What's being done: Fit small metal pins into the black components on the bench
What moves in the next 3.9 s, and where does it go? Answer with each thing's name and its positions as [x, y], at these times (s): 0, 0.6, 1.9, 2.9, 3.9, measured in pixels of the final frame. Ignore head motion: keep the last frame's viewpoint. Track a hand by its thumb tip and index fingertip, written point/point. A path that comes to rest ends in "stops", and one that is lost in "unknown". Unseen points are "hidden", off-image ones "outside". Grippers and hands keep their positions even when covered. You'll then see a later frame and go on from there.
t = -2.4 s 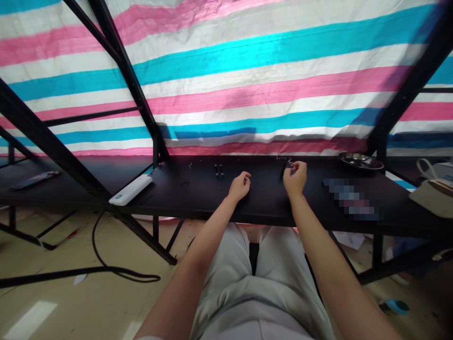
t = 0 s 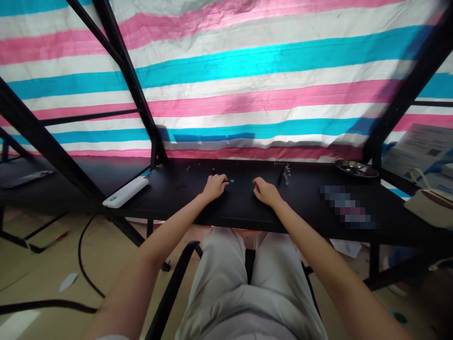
small black cylindrical component with metal tip: [229, 180] [254, 180] [253, 179] [250, 180] [253, 182]
left hand: [227, 182]/[227, 182] [252, 182]/[253, 181] [248, 178]/[248, 179] [241, 175]/[242, 182] [250, 184]/[252, 180]
right hand: [257, 187]/[252, 184] [256, 183]/[255, 174] [257, 182]/[254, 180] [255, 184]/[252, 180] [255, 186]/[255, 186]

